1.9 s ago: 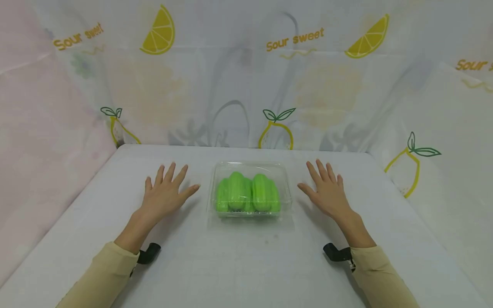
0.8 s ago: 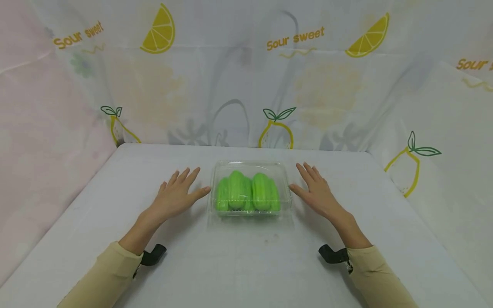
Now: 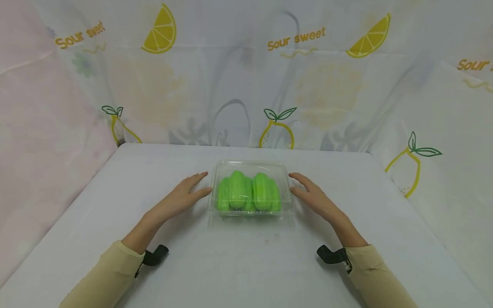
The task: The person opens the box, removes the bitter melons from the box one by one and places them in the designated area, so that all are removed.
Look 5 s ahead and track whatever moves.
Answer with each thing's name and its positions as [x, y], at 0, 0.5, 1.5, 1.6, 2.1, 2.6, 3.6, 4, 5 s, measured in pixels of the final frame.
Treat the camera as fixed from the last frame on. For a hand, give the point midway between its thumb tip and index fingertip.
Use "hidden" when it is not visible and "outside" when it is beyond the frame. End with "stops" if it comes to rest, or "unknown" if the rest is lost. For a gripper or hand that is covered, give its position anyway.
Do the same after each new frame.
right hand: [287, 180] [286, 181] [285, 185] [285, 186] [285, 188] [284, 192] [281, 193] [281, 194] [282, 197]

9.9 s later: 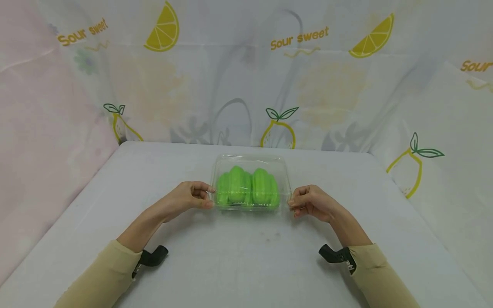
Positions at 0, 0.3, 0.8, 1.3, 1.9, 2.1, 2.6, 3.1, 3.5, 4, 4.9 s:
left hand: [210, 199] [210, 199] [209, 200] [209, 199] [208, 197] [207, 194] [206, 184] stops
right hand: [287, 205] [288, 205] [288, 207] [289, 204] [290, 201] [291, 201] [292, 200] [289, 187] [292, 179] [298, 168] [296, 165]

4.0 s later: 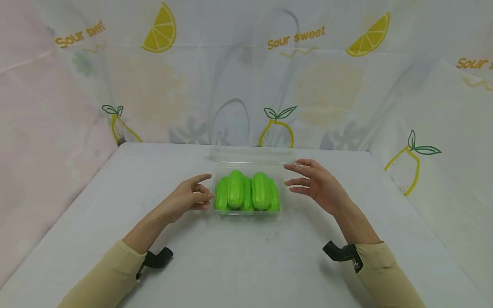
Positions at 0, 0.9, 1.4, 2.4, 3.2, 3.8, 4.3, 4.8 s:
right hand: [295, 167] [293, 164] [292, 164] [288, 163] [286, 165] stops

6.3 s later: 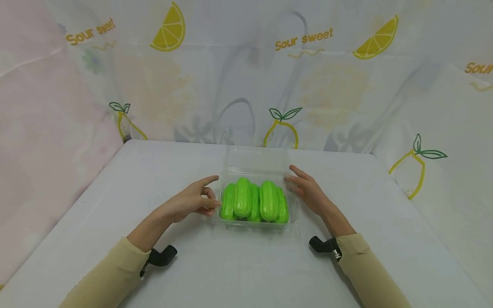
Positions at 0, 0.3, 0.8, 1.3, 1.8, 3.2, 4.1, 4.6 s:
green bitter melon: [269, 201] [269, 201] [269, 201] [269, 201] [269, 201] [267, 199] [269, 197] [272, 190]
right hand: [286, 172] [286, 171] [289, 168] [288, 163] [276, 169] [258, 200] [263, 199] [269, 192]

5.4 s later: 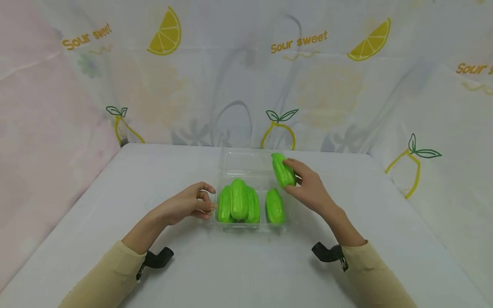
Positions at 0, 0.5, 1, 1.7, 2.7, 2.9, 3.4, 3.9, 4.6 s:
green bitter melon: [283, 171] [293, 166] [297, 167] [294, 174] stops
right hand: [281, 173] [290, 168] [294, 167] [292, 174] [292, 175] [292, 175] [291, 171] [285, 172] [274, 181]

